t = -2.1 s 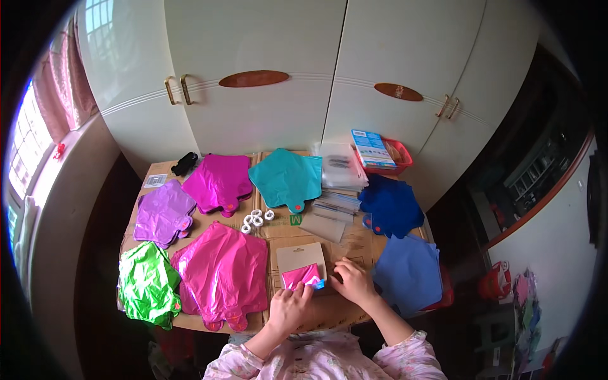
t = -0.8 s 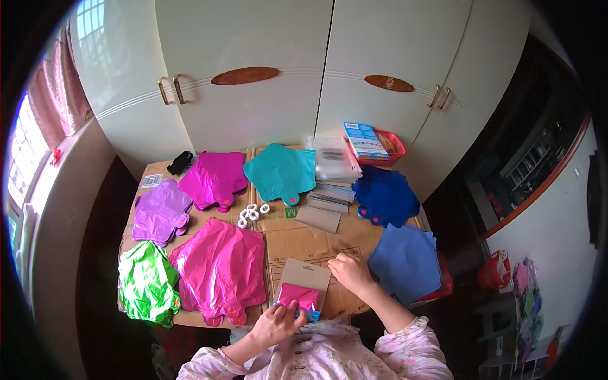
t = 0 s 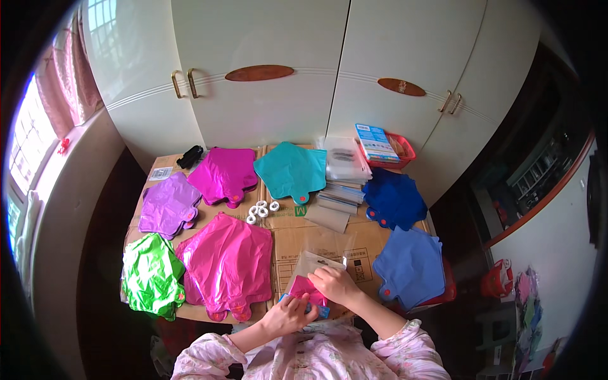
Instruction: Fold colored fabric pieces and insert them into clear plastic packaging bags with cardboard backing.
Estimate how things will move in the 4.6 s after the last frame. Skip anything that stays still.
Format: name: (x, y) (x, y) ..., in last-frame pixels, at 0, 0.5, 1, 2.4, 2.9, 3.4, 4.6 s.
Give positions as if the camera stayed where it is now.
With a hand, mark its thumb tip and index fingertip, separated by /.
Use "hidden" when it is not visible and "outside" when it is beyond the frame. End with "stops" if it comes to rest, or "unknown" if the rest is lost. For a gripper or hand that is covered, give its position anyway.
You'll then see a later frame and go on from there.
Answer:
cardboard backing card with folded pink foil: (313, 282) (315, 270) (314, 263) (308, 262) (303, 263) (301, 263) (297, 259)
clear plastic packaging bag: (323, 258) (320, 255) (316, 255) (308, 252) (302, 257) (300, 258) (297, 255)
left hand: (304, 313)/(311, 307) (306, 301)/(315, 291) (309, 300)/(317, 286) (288, 287)/(289, 291) (297, 290)/(293, 282) stops
right hand: (316, 281)/(316, 279) (326, 270)/(327, 257) (324, 294)/(319, 284) (327, 287)/(323, 283) (326, 286)/(325, 278) (329, 281)/(325, 278) (317, 292)/(322, 269)

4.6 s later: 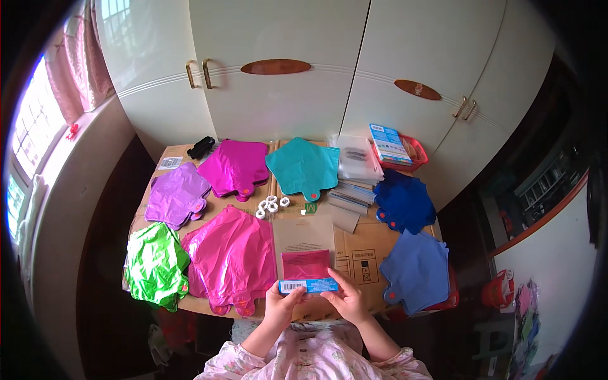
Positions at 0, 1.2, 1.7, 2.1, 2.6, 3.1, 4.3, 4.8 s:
cardboard backing card with folded pink foil: (305, 256) (307, 260) (304, 287) (304, 293) (307, 294) (311, 269) (310, 259) (310, 259)
clear plastic packaging bag: (305, 253) (310, 254) (308, 285) (308, 290) (310, 292) (312, 267) (309, 258) (309, 258)
left hand: (300, 287)/(297, 284) (297, 287)/(298, 284) (282, 306)/(285, 303) (281, 309)/(283, 306) (282, 312)/(282, 309) (287, 296)/(271, 274) (307, 292)/(309, 285) (305, 292)/(308, 286)
right hand: (323, 291)/(329, 268) (313, 298)/(316, 286) (349, 270)/(343, 266) (344, 276)/(341, 276) (350, 276)/(341, 275) (336, 256)/(336, 255) (362, 200)/(358, 196) (351, 200)/(353, 201)

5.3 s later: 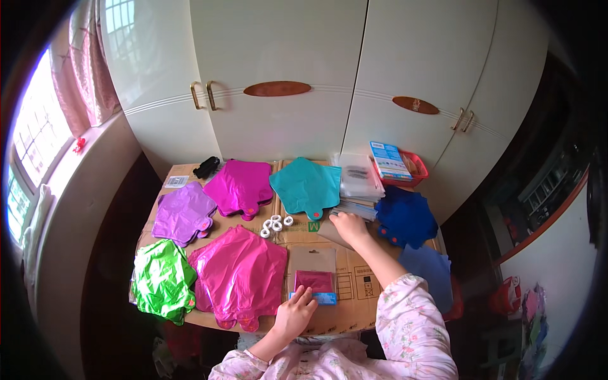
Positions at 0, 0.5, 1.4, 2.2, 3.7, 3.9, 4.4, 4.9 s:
thin clear straw: hidden hidden hidden (366, 225) (332, 316) (336, 312) (334, 278) (333, 268)
left hand: (310, 307)/(312, 301) (311, 306)/(312, 301) (319, 299)/(317, 286) (318, 299)/(316, 290) (314, 298)/(314, 291) (317, 299)/(315, 292) (317, 302)/(318, 295) (315, 306)/(319, 295)
right hand: (337, 221)/(336, 219) (330, 214)/(331, 217) (344, 225)/(340, 226) (374, 227)/(377, 224) (336, 336)/(334, 331) (330, 338)/(331, 332) (335, 307)/(337, 295) (333, 302)/(332, 294)

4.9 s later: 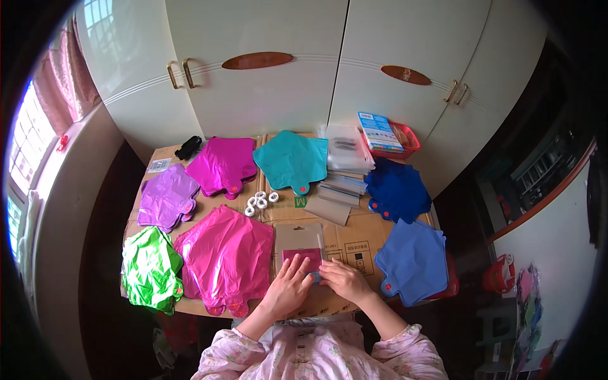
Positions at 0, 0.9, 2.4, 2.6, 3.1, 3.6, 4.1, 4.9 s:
cardboard backing card with folded pink foil: (301, 254) (301, 254) (301, 254) (301, 254) (301, 257) (313, 257) (352, 278) (449, 271)
clear plastic packaging bag: (300, 252) (299, 254) (299, 256) (299, 256) (299, 255) (311, 254) (341, 275) (448, 269)
thin clear straw: (321, 246) (320, 251) (320, 251) (320, 251) (320, 252) (338, 254) (371, 275) hidden
left hand: (305, 286)/(308, 275) (321, 291)/(320, 289) (281, 288)/(279, 286) (282, 282)/(275, 283) (292, 281)/(274, 265) (290, 277)/(291, 284) (327, 280)/(329, 278) (303, 282)/(309, 284)
right hand: (323, 281)/(322, 273) (332, 278)/(322, 273) (322, 282)/(325, 279) (319, 281)/(322, 276) (320, 274)/(327, 252) (329, 277)/(330, 283) (362, 298)/(365, 302) (455, 280)/(450, 283)

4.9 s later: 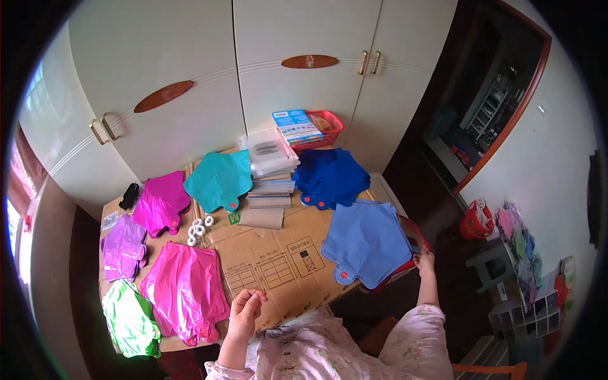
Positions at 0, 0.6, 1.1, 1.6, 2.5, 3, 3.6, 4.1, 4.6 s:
pink star foil balloon: (184, 290) (184, 290) (184, 290) (184, 290) (183, 287) (204, 239) (251, 239) (264, 283) (270, 270)
left hand: (255, 295)/(262, 295) (224, 357)/(226, 357) (224, 369)/(223, 368) (214, 366)/(215, 364) (185, 329)/(181, 321) (201, 326)/(182, 311) (199, 322)/(181, 308) (256, 304)/(250, 279) (273, 291)/(263, 263)
right hand: (424, 244)/(420, 247) (357, 326)/(352, 324) outside (179, 334)/(171, 325) (184, 316)/(189, 311) (208, 204)/(205, 204) (246, 295)/(245, 287) (260, 293)/(261, 279) (274, 215)/(276, 216)

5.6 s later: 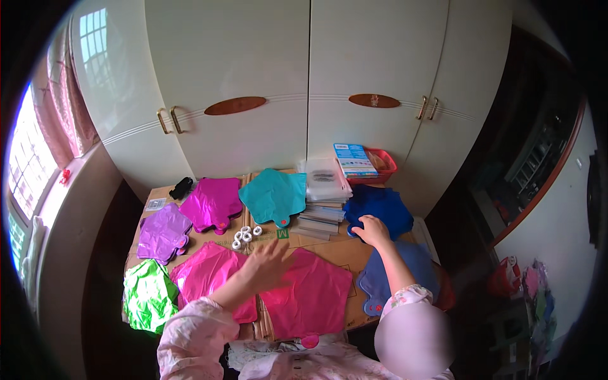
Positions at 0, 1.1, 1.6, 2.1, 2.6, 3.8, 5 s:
light blue star foil balloon: (404, 275) (402, 276) (402, 278) (449, 275) (441, 189) (382, 209) (298, 149)
dark blue star foil balloon: (380, 211) (380, 211) (380, 211) (380, 211) (380, 211) (366, 221) (299, 157)
left hand: (291, 284)/(295, 254) (361, 300)/(372, 281) (361, 294)/(371, 288) (364, 297)/(380, 296) (362, 299)/(377, 293) (353, 227)/(362, 213) (282, 219)/(280, 217)
right hand: (354, 228)/(361, 219) (374, 284)/(378, 284) (382, 280)/(386, 283) (483, 275)/(486, 277) (418, 203)/(415, 204) (364, 214)/(365, 218) (286, 186)/(288, 187)

